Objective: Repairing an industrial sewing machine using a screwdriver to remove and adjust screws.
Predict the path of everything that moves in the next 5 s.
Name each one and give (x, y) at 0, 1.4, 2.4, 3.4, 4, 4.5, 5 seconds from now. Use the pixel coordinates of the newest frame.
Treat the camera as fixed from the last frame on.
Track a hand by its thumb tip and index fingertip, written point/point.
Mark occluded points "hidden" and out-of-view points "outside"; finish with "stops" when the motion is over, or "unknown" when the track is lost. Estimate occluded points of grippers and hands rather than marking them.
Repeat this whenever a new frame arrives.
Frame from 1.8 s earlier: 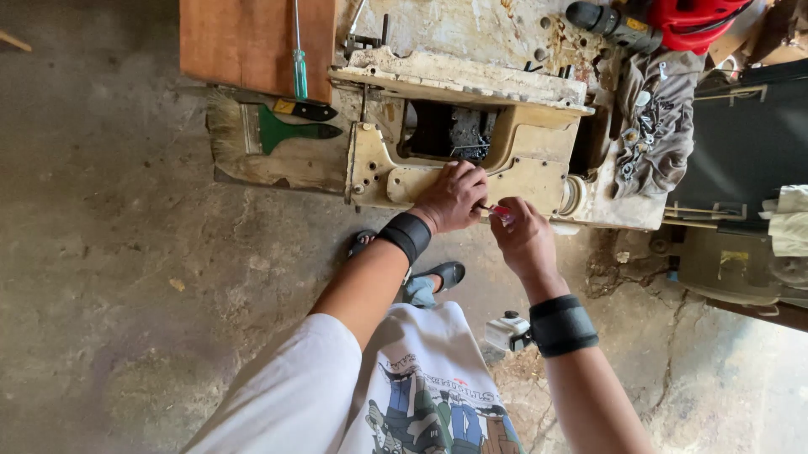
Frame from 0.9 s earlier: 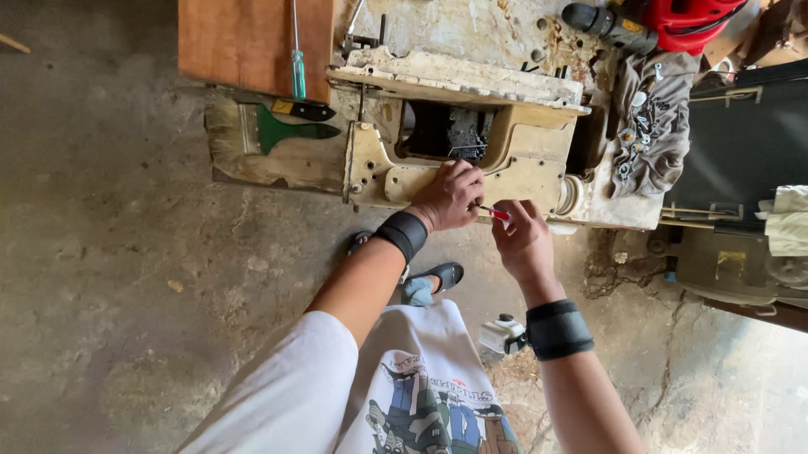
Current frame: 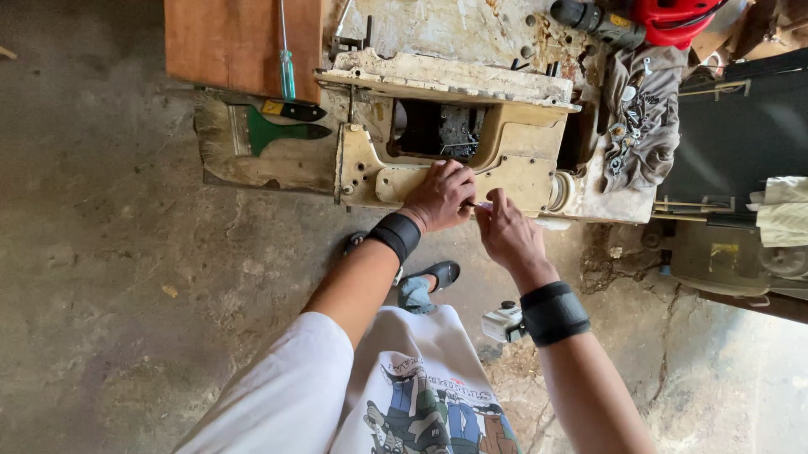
stubby red-handled screwdriver: (484, 207) (486, 213) (479, 213) (489, 214) (504, 203) (509, 193) (509, 201)
left hand: (466, 206)/(466, 201) (467, 210)/(466, 199) (447, 171)/(441, 158) (466, 206)/(467, 201) (448, 214)/(445, 206) (453, 208)/(447, 205) (487, 180)/(482, 177)
right hand: (479, 209)/(491, 202) (476, 208)/(499, 205) (482, 202)/(482, 217) (487, 216)/(485, 202) (496, 205)/(499, 195) (502, 191)/(497, 192) (504, 197)/(499, 197)

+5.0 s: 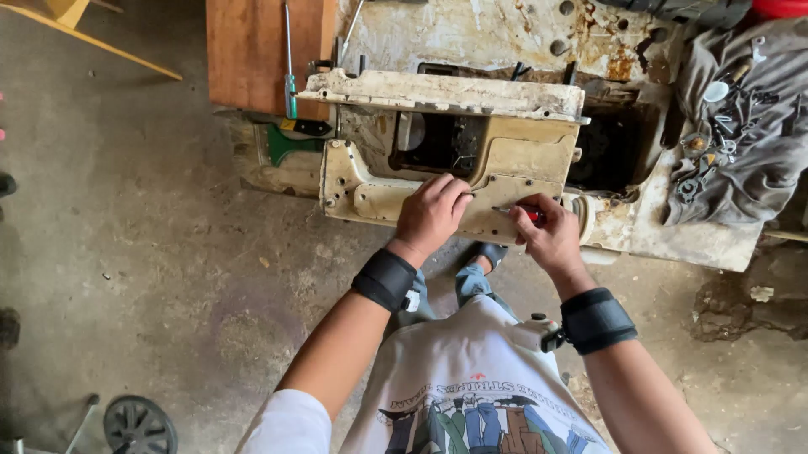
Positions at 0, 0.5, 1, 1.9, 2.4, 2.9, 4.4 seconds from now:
stubby red-handled screwdriver: (524, 214) (526, 217) (526, 220) (489, 224) (486, 224) (495, 225) (483, 222)
left hand: (470, 197)/(464, 194) (476, 202)/(475, 198) (472, 217)/(471, 206) (467, 224)/(468, 218) (466, 222)/(466, 217) (472, 223)/(467, 217) (473, 219)/(468, 215)
right hand: (514, 210)/(515, 209) (514, 212)/(517, 212) (511, 221)/(517, 216) (477, 222)/(500, 231) (476, 223)/(502, 228) (479, 223)/(509, 229) (485, 239)/(491, 212)

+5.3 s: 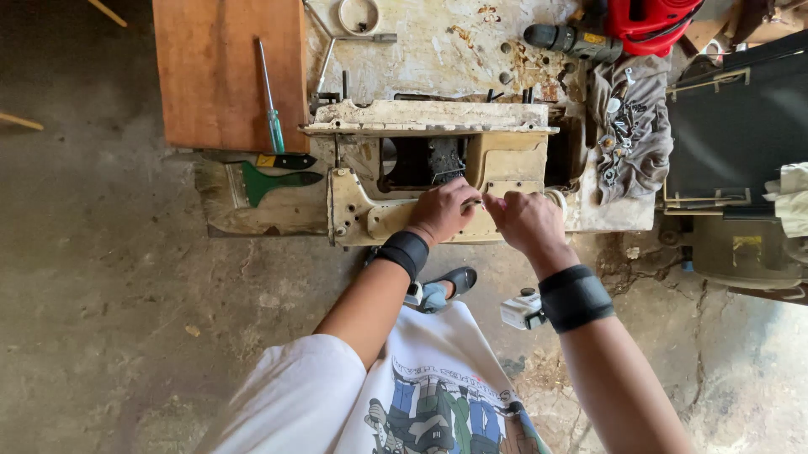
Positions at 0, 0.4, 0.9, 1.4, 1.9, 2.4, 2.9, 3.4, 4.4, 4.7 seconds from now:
stubby red-handled screwdriver: (489, 201) (494, 202) (498, 200) (494, 199) (502, 198) (495, 201) (493, 201) (501, 198) stops
left hand: (473, 207)/(476, 198) (476, 203)/(477, 201) (460, 212)/(440, 197) (460, 208)/(440, 191) (460, 206)/(439, 187) stops
right hand: (484, 202)/(508, 212) (487, 209)/(493, 191) (493, 204)/(495, 190) (492, 201)/(494, 190) (496, 200)/(509, 201) (494, 210)/(497, 195) (494, 207)/(487, 196) (494, 204)/(501, 192) stops

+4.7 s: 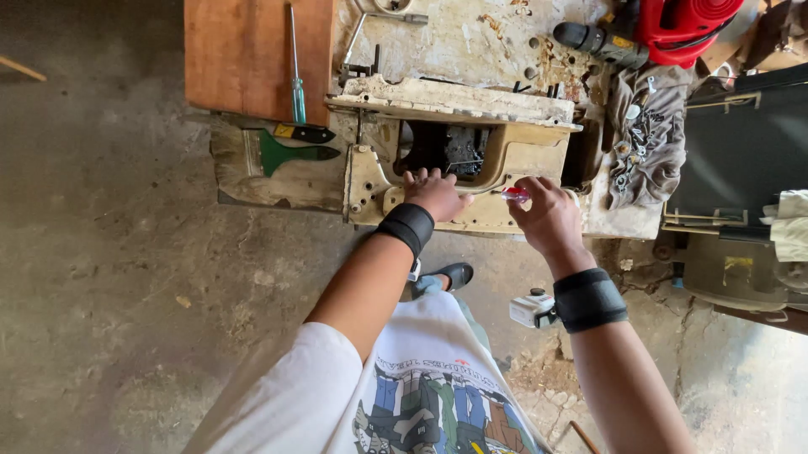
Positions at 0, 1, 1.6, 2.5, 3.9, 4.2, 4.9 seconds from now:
right hand: (510, 200)/(517, 189) (505, 201)/(513, 189) (513, 195)/(529, 197) (498, 206)/(493, 194) (511, 197)/(518, 186) stops

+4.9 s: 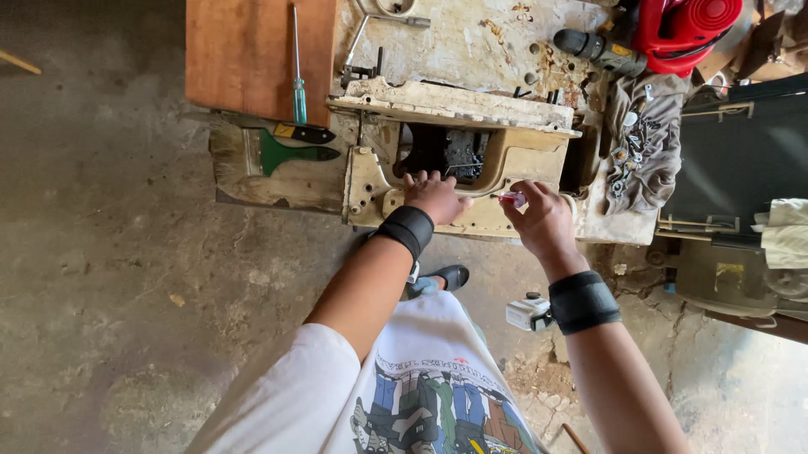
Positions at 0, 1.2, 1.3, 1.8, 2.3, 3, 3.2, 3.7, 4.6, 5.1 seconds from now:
stubby red-handled screwdriver: (511, 197) (501, 203) (500, 202) (497, 200) (499, 198) hidden hidden hidden (490, 188) (483, 187)
left hand: (471, 202)/(450, 186) (470, 203)/(451, 186) (470, 203)/(450, 186) (471, 203)/(451, 186) (472, 201)/(453, 184) (473, 197)/(452, 179) (470, 196)/(450, 182) (441, 196)/(437, 186) outside (381, 0)/(380, 6)
right hand: (504, 201)/(513, 192) (499, 210)/(499, 196) (499, 209)/(492, 192) (492, 200)/(504, 191) (494, 201)/(504, 194) (491, 195)/(502, 192) (490, 195)/(501, 192) (492, 191)/(500, 180) (478, 176)/(486, 186) (469, 173)/(481, 182)

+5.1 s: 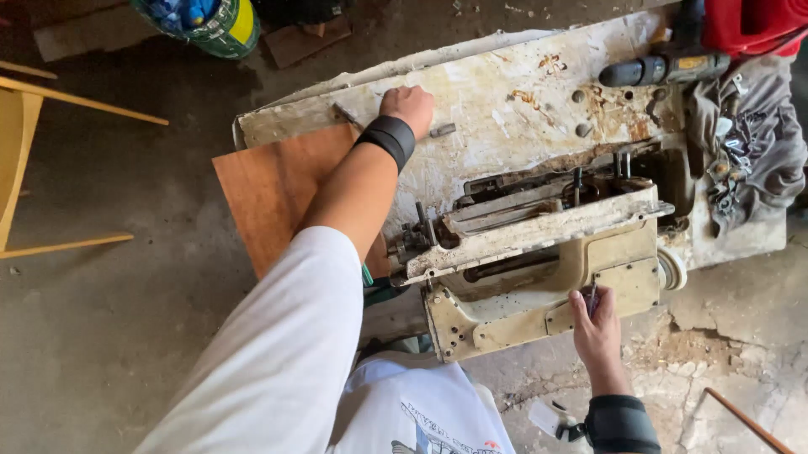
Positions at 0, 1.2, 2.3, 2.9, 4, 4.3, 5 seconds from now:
stubby red-handled screwdriver: (591, 300) (603, 302) (339, 281) (318, 261) stops
long green-handled screwdriver: (362, 265) (362, 265) (362, 265) (361, 211) (494, 392) (483, 380) (468, 383)
left hand: (419, 111)/(419, 113) (472, 331)/(470, 324) (392, 362)/(389, 346) (294, 369)/(290, 352) (452, 334)/(448, 328) (452, 331)/(448, 326) (448, 318)/(448, 308)
right hand: (573, 294)/(587, 293) (578, 290)/(592, 286) (342, 280)/(345, 256) (348, 242)/(376, 224) (521, 421)/(511, 406) (505, 407)/(503, 394) (482, 403)/(477, 384)

